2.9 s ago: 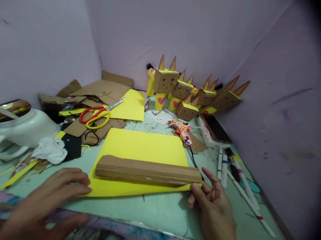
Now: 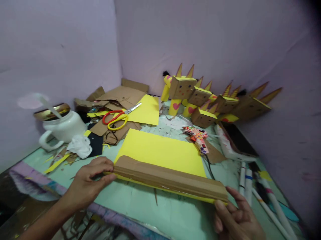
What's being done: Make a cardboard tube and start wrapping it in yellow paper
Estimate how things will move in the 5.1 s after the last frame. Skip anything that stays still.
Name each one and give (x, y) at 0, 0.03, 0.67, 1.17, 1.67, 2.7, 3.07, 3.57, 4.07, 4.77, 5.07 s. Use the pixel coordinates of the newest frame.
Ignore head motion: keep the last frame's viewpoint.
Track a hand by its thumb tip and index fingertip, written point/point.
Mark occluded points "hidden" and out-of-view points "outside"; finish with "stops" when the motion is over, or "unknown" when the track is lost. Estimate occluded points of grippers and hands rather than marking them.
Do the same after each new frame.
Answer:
left hand: (117, 172)/(116, 173) (117, 172)/(116, 173) (119, 174)/(117, 167) (165, 234)/(177, 229) (161, 210)/(175, 204) (110, 170)/(109, 177) (108, 181)/(110, 178) (110, 172)/(108, 179) (111, 171)/(107, 180) (116, 168)/(113, 168) (119, 175)/(118, 167)

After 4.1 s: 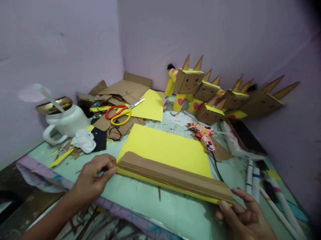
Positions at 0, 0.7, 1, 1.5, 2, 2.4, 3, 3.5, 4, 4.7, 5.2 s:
left hand: (116, 166)/(111, 175) (120, 163)/(117, 163) (123, 170)/(122, 163) (124, 169)/(124, 170) (122, 167)/(116, 163) (124, 164)/(121, 166) (126, 165)/(123, 164) (125, 168)/(121, 171) stops
right hand: (219, 198)/(230, 191) (219, 200)/(234, 199) (219, 199)/(233, 197) (219, 199)/(233, 197) (217, 197)/(231, 198) (218, 196)/(233, 197) (223, 196)/(232, 192) (223, 204)/(233, 200) stops

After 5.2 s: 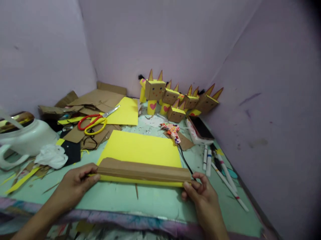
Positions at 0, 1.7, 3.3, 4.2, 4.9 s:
brown cardboard tube: (143, 171) (143, 173) (145, 183) (134, 189) (139, 185)
large yellow paper sheet: (141, 152) (141, 154) (143, 159) (134, 163) (135, 160)
right hand: (184, 181)/(193, 179) (213, 183)/(215, 182) (154, 193)/(150, 176) (146, 202)/(142, 183) (146, 196)/(142, 180)

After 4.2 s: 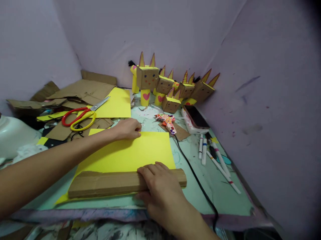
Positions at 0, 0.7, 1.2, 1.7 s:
left hand: (140, 136)/(138, 132) (127, 192)/(133, 165) (125, 186)/(129, 173) (114, 186)/(120, 171)

